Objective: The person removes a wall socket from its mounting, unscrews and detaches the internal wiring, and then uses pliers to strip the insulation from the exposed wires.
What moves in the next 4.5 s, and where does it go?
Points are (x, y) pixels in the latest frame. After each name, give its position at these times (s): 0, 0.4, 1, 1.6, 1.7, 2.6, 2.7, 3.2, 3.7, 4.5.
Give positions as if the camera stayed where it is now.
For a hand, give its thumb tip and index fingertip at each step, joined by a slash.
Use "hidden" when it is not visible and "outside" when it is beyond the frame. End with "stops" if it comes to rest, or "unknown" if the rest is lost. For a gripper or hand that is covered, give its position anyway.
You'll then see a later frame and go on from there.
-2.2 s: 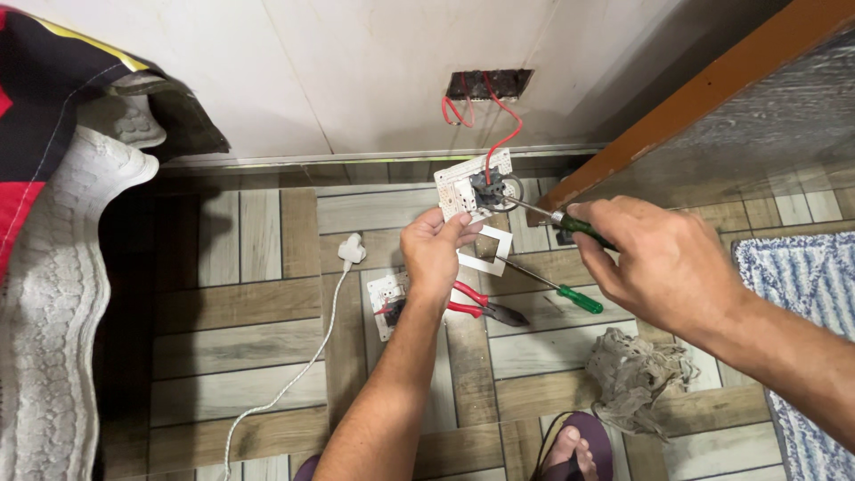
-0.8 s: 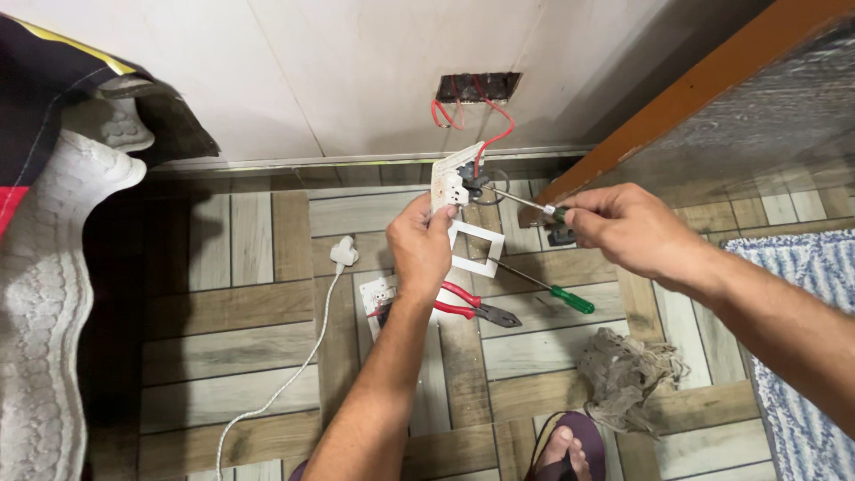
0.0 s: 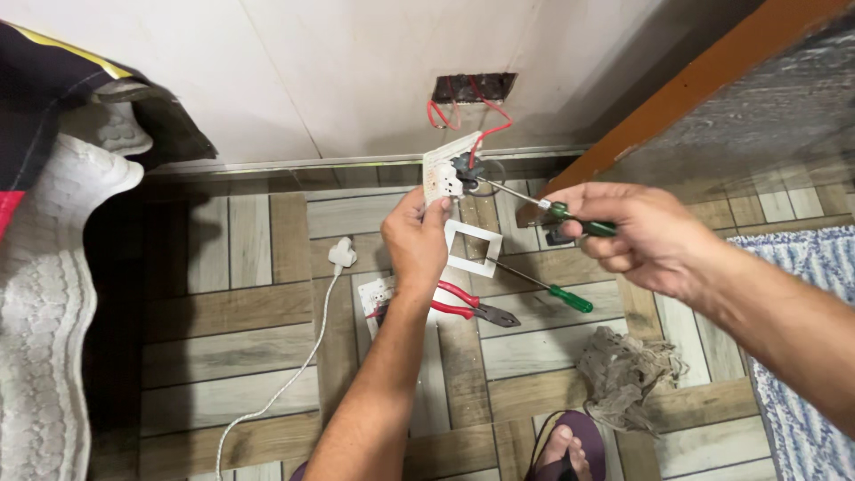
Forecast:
dark green screwdriver with white collar: (545, 204) (542, 195) (539, 202) (538, 201) (540, 202) (524, 194) (523, 193) (536, 198) stops
right hand: (573, 211)/(547, 207) (564, 197)/(546, 192) (564, 201)/(545, 199) (558, 203)/(540, 200) (563, 203)/(545, 203) (571, 223)/(527, 191) (559, 219)/(533, 184) (551, 206)/(541, 203) (560, 217)/(550, 185) (551, 204)/(530, 197)

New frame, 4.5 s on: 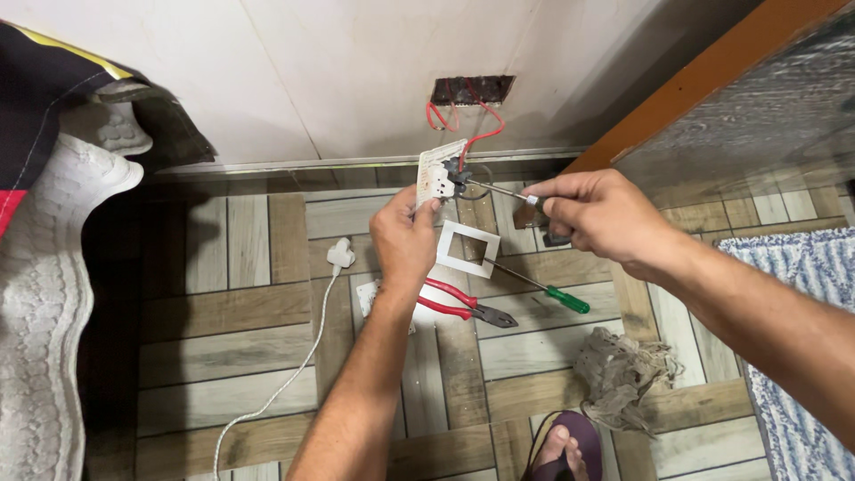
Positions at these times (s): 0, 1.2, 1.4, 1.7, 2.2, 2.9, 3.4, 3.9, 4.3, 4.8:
white socket plate with grey module and black wire loop: (441, 175) (438, 175) (442, 172) (441, 179) (444, 181) (444, 182) (448, 190) (437, 180) (439, 187) (448, 191)
dark green screwdriver with white collar: (532, 200) (514, 199) (531, 208) (531, 206) (515, 199) (526, 193) (520, 198) (527, 200) (514, 204) (522, 163)
left hand: (433, 202)/(430, 182) (429, 200)/(427, 185) (430, 195)/(428, 178) (430, 202)/(429, 185) (434, 204)/(433, 189) (433, 202)/(435, 191) (439, 209)/(440, 202) (426, 203)/(426, 187) (432, 210)/(431, 197) (435, 210)/(439, 201)
right hand: (546, 206)/(525, 199) (542, 226)/(523, 195) (549, 218)/(530, 209) (541, 207)/(521, 206) (560, 225)/(519, 188) (541, 214)/(559, 193) (538, 214)/(549, 207) (545, 201)/(527, 204) (554, 228)/(521, 197) (523, 168)/(513, 133)

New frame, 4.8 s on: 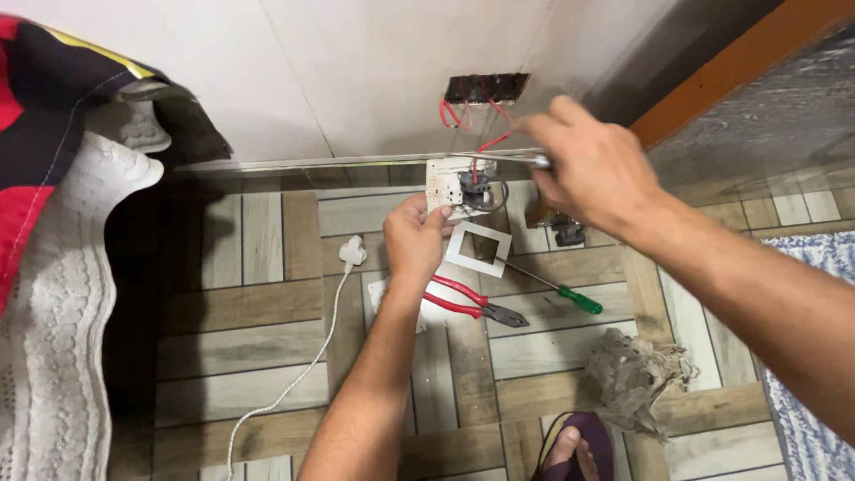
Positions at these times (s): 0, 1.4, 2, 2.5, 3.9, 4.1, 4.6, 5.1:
dark green screwdriver with white collar: (537, 160) (502, 178) (505, 151) (519, 140) (515, 148) (508, 152) (512, 145) (506, 157)
left hand: (446, 206)/(451, 197) (437, 209)/(440, 200) (455, 209)/(457, 204) (461, 201)/(461, 198) (470, 207)/(470, 210) (461, 211)/(461, 214) (462, 206)/(462, 206) (461, 208)/(462, 202)
right hand: (538, 165)/(528, 130) (508, 180)/(494, 170) (496, 169)/(501, 159) (503, 157)/(511, 153) (501, 170)/(510, 158) (496, 177)/(499, 172) (493, 167)/(501, 159) (491, 169)/(498, 152)

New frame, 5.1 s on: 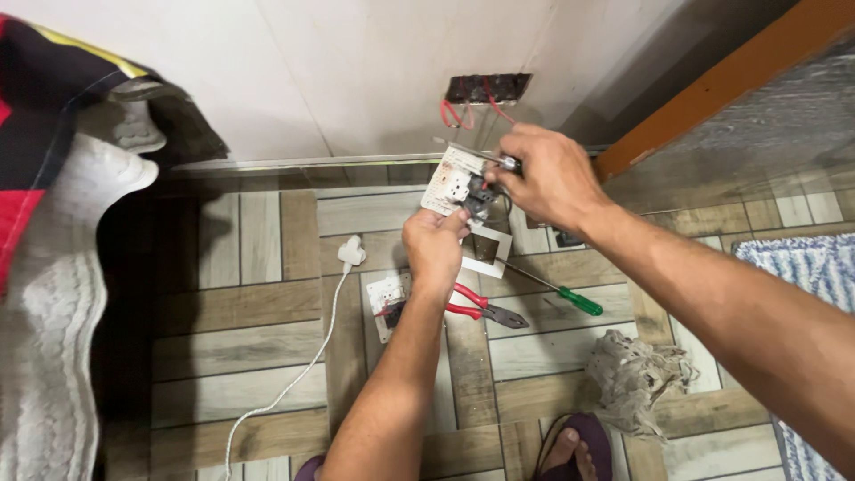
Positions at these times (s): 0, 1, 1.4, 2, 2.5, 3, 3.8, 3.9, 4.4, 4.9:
dark green screwdriver with white collar: (508, 162) (575, 228) (559, 233) (561, 231) (557, 227) (561, 222) (563, 224) (562, 223) (565, 221) (564, 214)
left hand: (463, 212)/(464, 206) (470, 213)/(473, 203) (472, 214)/(476, 205) (471, 219)/(471, 214) (467, 217)/(463, 203) (463, 212)/(458, 199) (463, 206)/(459, 189) (462, 210)/(458, 194) stops
right hand: (492, 174)/(500, 157) (599, 257)/(593, 227) (576, 258)/(571, 228) (578, 242)/(566, 229) (575, 241)/(559, 225) (575, 228)/(551, 220) (590, 227)/(572, 251) (577, 223)/(568, 248) (577, 236)/(579, 213) (588, 220)/(593, 227)

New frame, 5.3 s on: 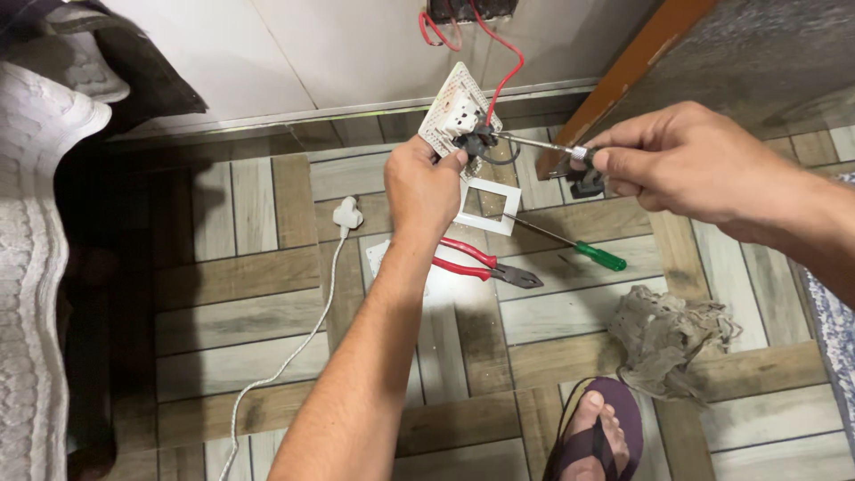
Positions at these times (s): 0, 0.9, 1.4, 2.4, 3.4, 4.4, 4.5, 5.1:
dark green screwdriver with white collar: (577, 154) (566, 142) (568, 151) (553, 156) (569, 156) (564, 156) (550, 159) (565, 155)
left hand: (463, 151)/(456, 125) (455, 152)/(450, 139) (455, 156)/(450, 142) (447, 146)/(441, 129) (452, 143)/(445, 124) (452, 149)/(446, 130) (449, 154)/(445, 136) (453, 155)/(446, 145)
right hand: (597, 157)/(581, 165) (590, 160)/(574, 137) (598, 181)/(578, 137) (597, 148)/(574, 159) (590, 163)/(584, 158) (576, 174)/(566, 146) (591, 201)/(566, 145) (576, 179)/(603, 171)

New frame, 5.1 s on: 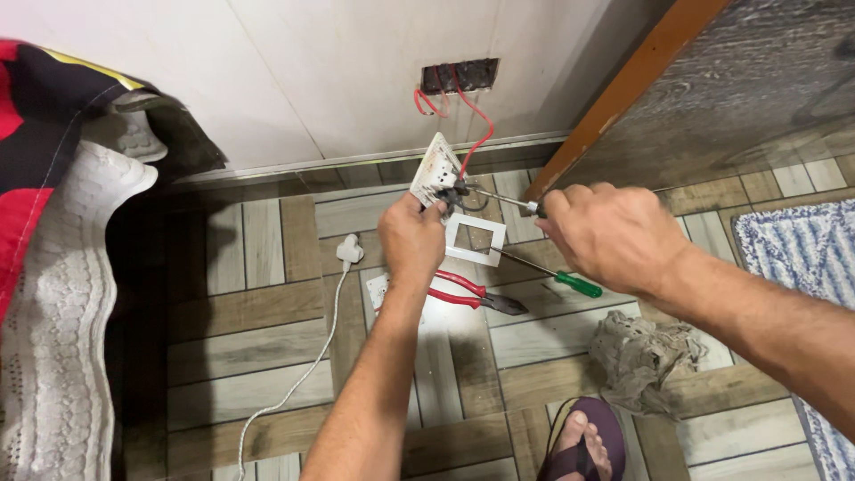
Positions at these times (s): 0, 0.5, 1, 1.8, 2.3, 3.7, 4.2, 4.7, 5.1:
white socket plate with grey module and black wire loop: (438, 174) (429, 183) (428, 180) (433, 184) (414, 195) (428, 178) stops
dark green screwdriver with white collar: (530, 206) (535, 175) (455, 154) (463, 158) (503, 315) (475, 339) stops
red-handled pliers: (480, 297) (480, 297) (480, 297) (480, 297) (480, 297) (464, 299) (472, 284) (488, 241) (508, 210)
left hand: (440, 203)/(434, 195) (431, 206)/(432, 189) (429, 204)/(439, 195) (436, 207)/(442, 201) (414, 214)/(422, 213) (427, 226)/(435, 217) (458, 279)/(460, 281) (465, 270)/(479, 267) (436, 222)/(446, 233)
right hand: (542, 225)/(563, 217) (559, 191)/(547, 164) (457, 171)/(455, 155) (461, 171)/(472, 162) (528, 321)/(521, 306) (471, 318)/(472, 292) (490, 292)/(470, 261) (474, 262)/(466, 269) (502, 238)/(494, 240)

